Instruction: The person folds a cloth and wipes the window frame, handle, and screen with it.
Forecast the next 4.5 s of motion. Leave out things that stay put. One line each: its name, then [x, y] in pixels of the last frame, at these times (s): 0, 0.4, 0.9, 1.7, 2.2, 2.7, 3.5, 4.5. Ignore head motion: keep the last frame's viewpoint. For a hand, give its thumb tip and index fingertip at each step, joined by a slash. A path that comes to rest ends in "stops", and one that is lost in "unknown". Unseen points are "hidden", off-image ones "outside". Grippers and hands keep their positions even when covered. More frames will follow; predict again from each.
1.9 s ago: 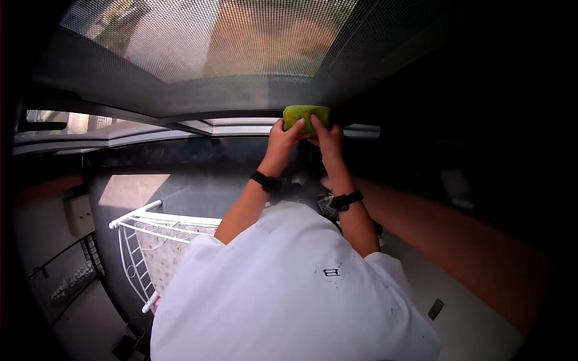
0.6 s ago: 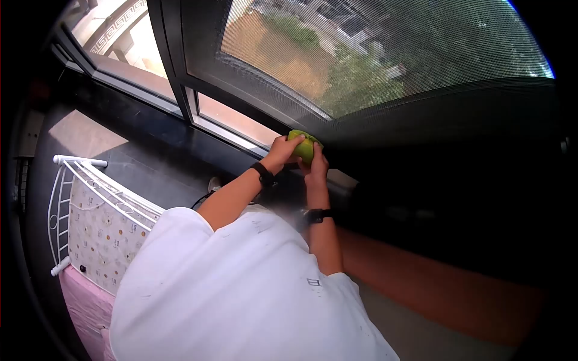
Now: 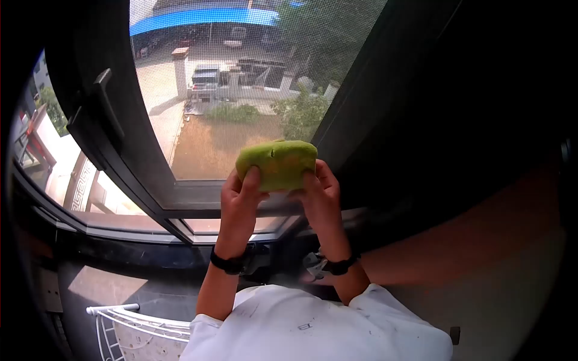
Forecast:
green cleaning cloth: [276, 165] [301, 186] [317, 189] [314, 215] [303, 241] [276, 260] [155, 231] [128, 183]
left hand: [255, 167]/[265, 163] [288, 189]/[292, 192] [303, 194]/[302, 189] [314, 222]/[314, 195] [306, 244]/[284, 209] [275, 258]/[273, 246] [140, 234]/[139, 228] [114, 179]/[116, 159]
right hand: [307, 172]/[300, 161] [307, 190]/[311, 182] [326, 192]/[321, 194] [320, 220]/[316, 210] [305, 240]/[301, 213] [283, 252]/[272, 223] [174, 223]/[165, 196] [132, 174]/[133, 156]

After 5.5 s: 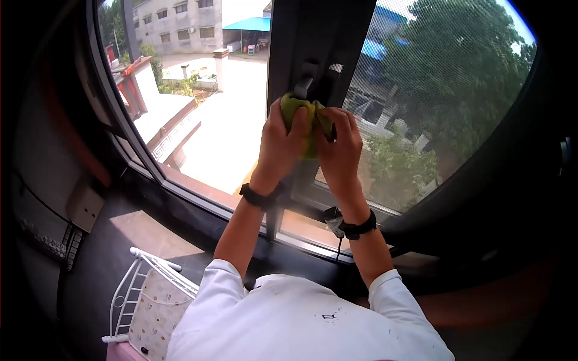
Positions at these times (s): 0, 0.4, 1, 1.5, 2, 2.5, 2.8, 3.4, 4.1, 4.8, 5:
green cleaning cloth: [305, 119] [301, 121] [306, 106] [301, 137] [307, 110] [301, 100] [305, 110] [293, 134] [346, 180] [353, 227] [381, 236]
left hand: [301, 110]/[292, 101] [303, 113]/[296, 109] [311, 97]/[297, 100] [301, 125]/[293, 128] [306, 92]/[300, 99] [294, 92]/[292, 96] [287, 102]/[295, 105] [293, 129]/[276, 119] [343, 171]/[330, 168] [351, 222]/[342, 217] [379, 230]/[373, 228]
right hand: [320, 124]/[323, 110] [311, 127]/[313, 117] [316, 112]/[318, 103] [316, 138]/[317, 130] [318, 108]/[319, 100] [307, 72]/[302, 64] [317, 91]/[319, 84] [312, 129]/[316, 123] [357, 204]/[366, 191] [358, 239]/[367, 234] [386, 243]/[394, 240]

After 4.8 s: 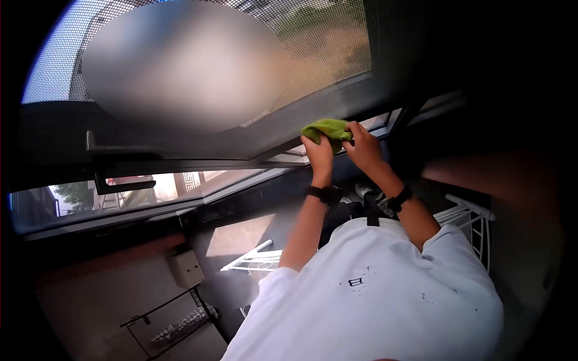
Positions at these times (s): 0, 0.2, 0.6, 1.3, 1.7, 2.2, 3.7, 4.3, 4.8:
green cleaning cloth: [328, 133] [368, 120] [379, 110] [357, 125] [299, 154] [209, 166] [240, 50] [251, 92] [213, 113]
left hand: [321, 129]/[311, 129] [360, 115]/[354, 113] [374, 109]/[377, 109] [347, 131]/[349, 124] [299, 160]/[289, 155] [226, 171]/[217, 167] [228, 98]/[241, 76] [253, 123]/[255, 105] [226, 138]/[219, 105]
right hand: [344, 143]/[348, 129] [380, 124]/[388, 114] [387, 107]/[395, 100] [361, 112]/[366, 104] [303, 144]/[299, 133] [207, 152]/[190, 146] [220, 101]/[183, 84] [272, 139]/[248, 110] [218, 126]/[194, 84]

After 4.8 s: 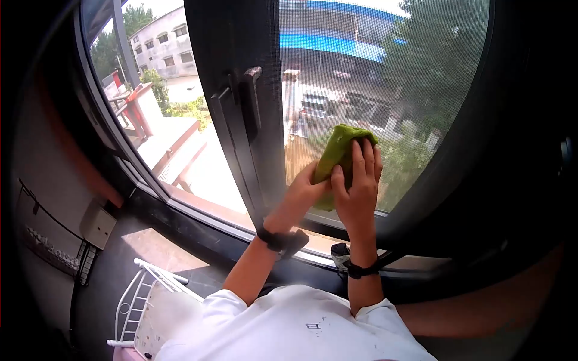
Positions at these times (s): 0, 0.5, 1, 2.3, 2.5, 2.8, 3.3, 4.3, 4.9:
green cleaning cloth: [341, 161] [346, 165] [337, 182] [325, 209] [333, 207] [335, 210] [300, 204] [252, 168] [344, 189]
left hand: [335, 176]/[335, 159] [337, 182]/[338, 146] [325, 168]/[334, 157] [320, 183]/[302, 160] [322, 196]/[317, 168] [327, 231]/[335, 193] [292, 205]/[289, 179] [252, 169]/[255, 159] [340, 185]/[325, 179]
right hand: [341, 168]/[357, 142] [367, 155]/[374, 136] [364, 169]/[370, 156] [331, 227]/[341, 188] [337, 221]/[346, 193] [343, 212]/[351, 196] [309, 203]/[314, 181] [258, 153]/[257, 137] [358, 188]/[370, 174]

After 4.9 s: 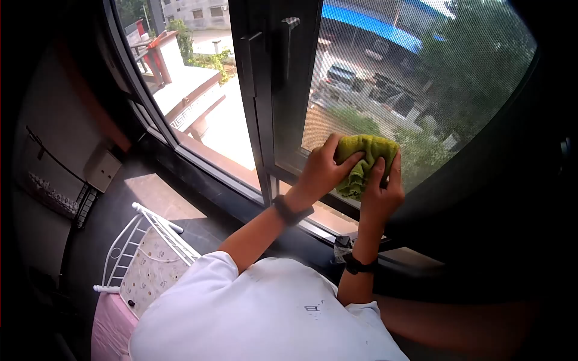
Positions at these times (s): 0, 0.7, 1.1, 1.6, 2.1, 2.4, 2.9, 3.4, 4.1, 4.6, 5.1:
green cleaning cloth: [364, 161] [384, 169] [368, 169] [396, 176] [404, 168] [390, 159] [356, 126] [355, 143] [385, 144] [359, 151] [410, 169]
left hand: [361, 155]/[346, 145] [378, 166]/[372, 160] [358, 165]/[357, 165] [391, 174]/[387, 171] [400, 166]/[393, 161] [381, 158]/[373, 154] [350, 124]/[335, 115] [346, 147]/[334, 134] [373, 146]/[363, 131] [354, 156]/[343, 141] [403, 170]/[396, 149]
right hand: [379, 162]/[394, 151] [401, 163]/[415, 154] [380, 163]/[394, 153] [408, 180]/[425, 170] [414, 172]/[429, 162] [399, 162]/[415, 154] [371, 127]/[385, 111] [360, 151]/[380, 132] [394, 149]/[410, 132] [371, 159]/[391, 138] [416, 180]/[443, 168]

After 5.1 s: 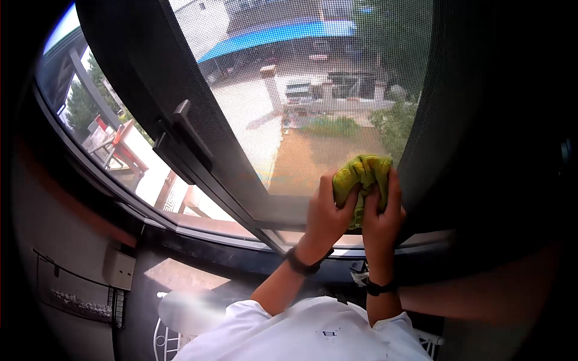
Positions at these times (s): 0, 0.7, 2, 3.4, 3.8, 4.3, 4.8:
green cleaning cloth: [361, 183] [367, 190] [256, 205] [204, 152] [203, 154] [222, 180] [210, 162]
left hand: [355, 187]/[339, 170] [356, 197]/[340, 183] [254, 209]/[244, 205] [242, 194]/[232, 169] [216, 175]/[222, 156] [225, 192]/[237, 181] [218, 184]/[234, 165]
right hand: [373, 190]/[396, 164] [374, 195]/[389, 169] [268, 207]/[261, 179] [187, 147]/[178, 120] [195, 148]/[186, 120] [219, 180]/[208, 148] [202, 161]/[189, 131]

